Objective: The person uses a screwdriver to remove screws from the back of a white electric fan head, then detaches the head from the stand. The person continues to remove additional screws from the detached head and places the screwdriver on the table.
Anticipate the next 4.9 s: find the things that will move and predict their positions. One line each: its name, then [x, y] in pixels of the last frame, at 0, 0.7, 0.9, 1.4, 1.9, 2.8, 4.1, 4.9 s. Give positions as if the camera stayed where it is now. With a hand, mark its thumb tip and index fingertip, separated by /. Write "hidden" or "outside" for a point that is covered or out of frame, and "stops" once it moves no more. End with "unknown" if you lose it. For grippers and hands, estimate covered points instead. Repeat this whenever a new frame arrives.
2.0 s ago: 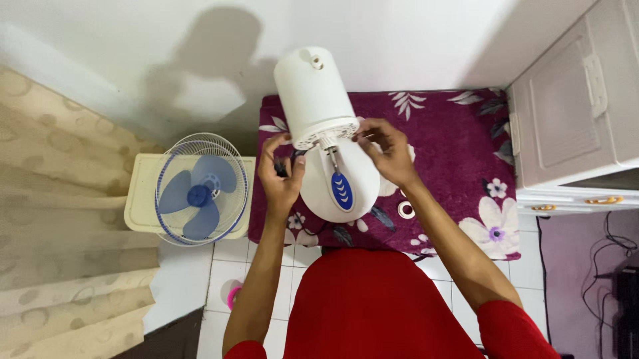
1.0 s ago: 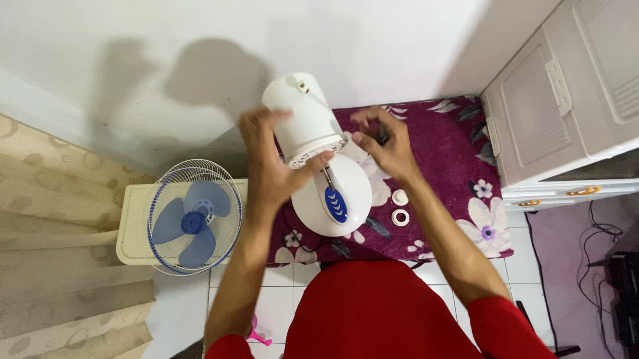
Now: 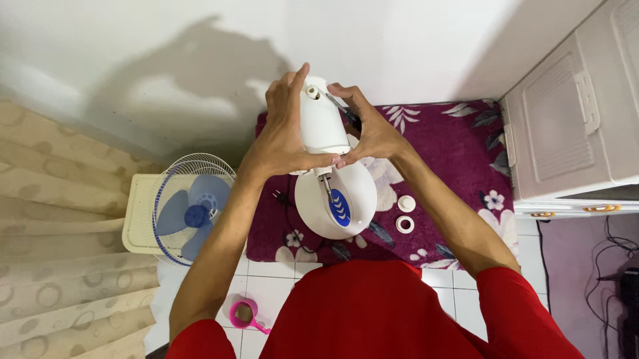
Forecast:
white electric fan body with stand: [324, 160] [321, 162] [326, 161] [325, 162] [327, 160] [329, 146] [344, 152] [367, 122]
black-handled screwdriver: [346, 112] [387, 140] [389, 171] [375, 188] [382, 185] hidden hidden hidden
left hand: [339, 164]/[306, 70] [265, 144]/[261, 119] [310, 176]/[305, 156] [321, 170]/[317, 156] [322, 172]/[315, 150] [304, 136]/[280, 99] [290, 132]/[221, 48] [357, 171]/[335, 120]
right hand: [338, 168]/[329, 92] [393, 133]/[382, 136] [383, 175]/[382, 168] [372, 197]/[375, 190] [380, 192]/[384, 180] [309, 130]/[317, 113] [318, 141]/[323, 109] [345, 127]/[342, 119]

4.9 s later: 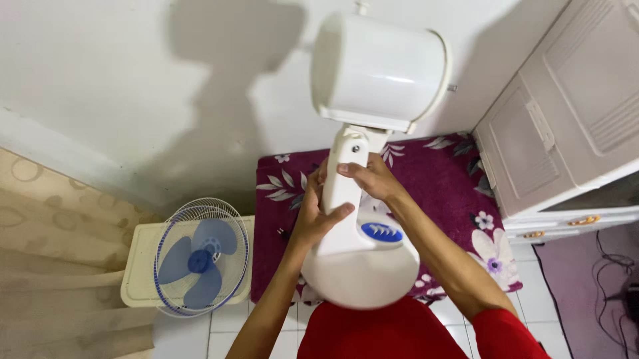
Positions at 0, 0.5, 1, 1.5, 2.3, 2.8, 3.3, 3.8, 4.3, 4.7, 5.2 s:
white electric fan body with stand: [354, 165] [357, 170] [349, 175] [355, 173] [355, 173] [364, 179] [369, 179] [370, 178] [355, 180] stops
left hand: [351, 208]/[327, 165] [356, 216]/[337, 172] [349, 211]/[335, 167] [352, 212]/[335, 169] [354, 213]/[334, 168] [282, 225]/[245, 207] [290, 220]/[259, 206] [279, 214]/[253, 204] [316, 182]/[313, 163] [330, 165]/[336, 149] [328, 172]/[331, 170]
right hand: [336, 170]/[333, 164] [357, 174]/[341, 162] [342, 174]/[345, 158] [338, 176]/[349, 155] [339, 180]/[346, 156] [364, 182]/[367, 156] [355, 194]/[356, 164] [353, 189]/[358, 165] [334, 185]/[348, 160] [328, 193]/[342, 162] [322, 197]/[346, 175]

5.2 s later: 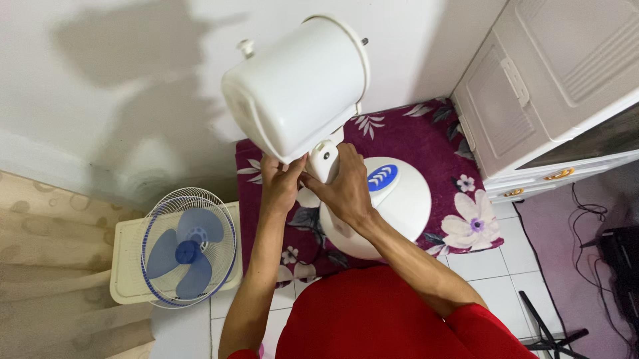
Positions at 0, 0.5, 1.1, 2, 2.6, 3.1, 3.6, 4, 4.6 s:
white electric fan body with stand: [329, 160] [323, 162] [328, 161] [340, 166] [353, 175] [356, 175] [354, 187] [351, 191] [358, 191]
left hand: [304, 154]/[308, 151] [301, 161]/[301, 153] [306, 163]/[296, 132] [259, 211]/[252, 199] [306, 213]/[253, 195] [306, 206]/[293, 195] [304, 200]/[296, 190] [300, 199]/[294, 191] [308, 199]/[280, 178]
right hand: [301, 180]/[325, 156] [301, 182]/[314, 152] [319, 178]/[313, 147] [359, 123]/[352, 120] [371, 146]/[374, 140] [379, 153]/[377, 151] [374, 176]/[370, 178] [365, 192]/[364, 200] [318, 212]/[310, 183]

